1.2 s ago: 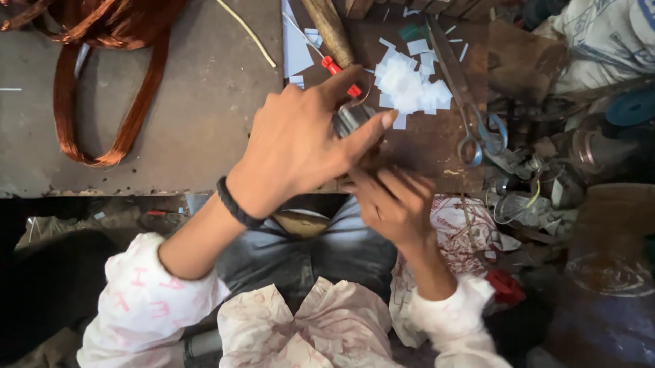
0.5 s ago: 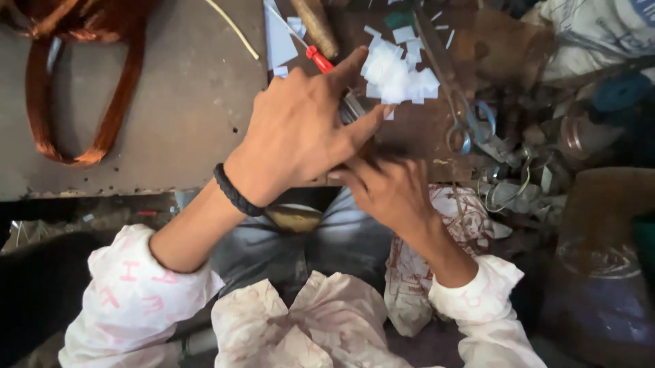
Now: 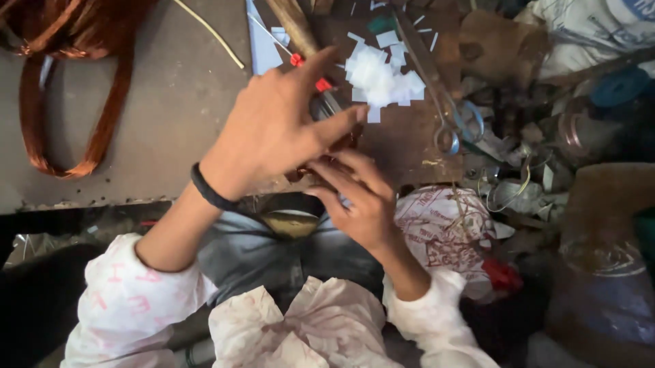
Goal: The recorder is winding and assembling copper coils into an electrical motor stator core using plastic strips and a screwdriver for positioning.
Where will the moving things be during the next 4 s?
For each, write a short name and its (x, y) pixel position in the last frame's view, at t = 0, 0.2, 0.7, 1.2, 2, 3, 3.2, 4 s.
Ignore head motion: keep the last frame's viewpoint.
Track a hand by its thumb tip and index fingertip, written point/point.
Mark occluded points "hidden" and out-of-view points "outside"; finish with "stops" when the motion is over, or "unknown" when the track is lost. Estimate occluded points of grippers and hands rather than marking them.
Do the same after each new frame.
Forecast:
motor stator core with copper coils: (325, 131) (307, 125) (282, 134) (285, 126) (295, 134) (276, 146) (289, 136) (299, 126)
red-handled screwdriver: (297, 59) (297, 59) (297, 59) (297, 59) (297, 59) (297, 59) (297, 59) (428, 156)
left hand: (354, 115)/(332, 48) (328, 94)/(309, 49) (293, 111)/(288, 69) (288, 106)/(256, 68) (299, 203)/(274, 168) (256, 113)/(251, 82) (292, 145)/(256, 87) (340, 120)/(288, 38)
right hand: (315, 185)/(316, 162) (318, 172)/(299, 159) (333, 159)/(334, 139) (284, 178)/(296, 160) (290, 201)/(307, 148) (324, 179)/(313, 170) (359, 103)/(365, 77) (426, 182)/(404, 156)

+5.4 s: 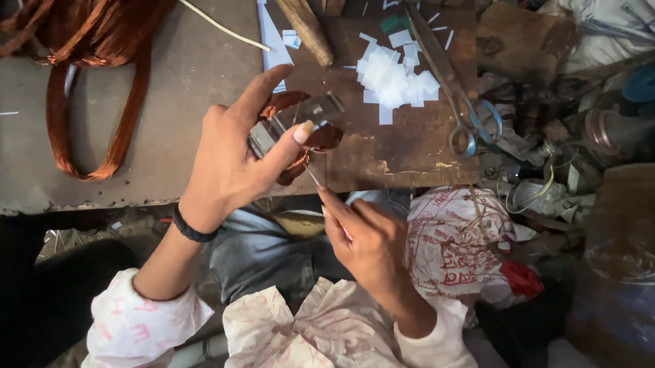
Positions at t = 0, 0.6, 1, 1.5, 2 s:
motor stator core with copper coils: (294, 131) (286, 126) (283, 137) (304, 146) (308, 129)
red-handled screwdriver: (321, 190) (323, 191) (315, 182) (315, 184) (319, 174)
left hand: (308, 133)/(288, 71) (284, 109)/(257, 47) (298, 125)/(247, 45) (284, 111)/(286, 92) (305, 92)/(308, 79)
right hand: (329, 209)/(324, 189) (315, 189)/(318, 177) (299, 183)/(308, 152) (348, 240)/(339, 238) (339, 250)/(355, 246)

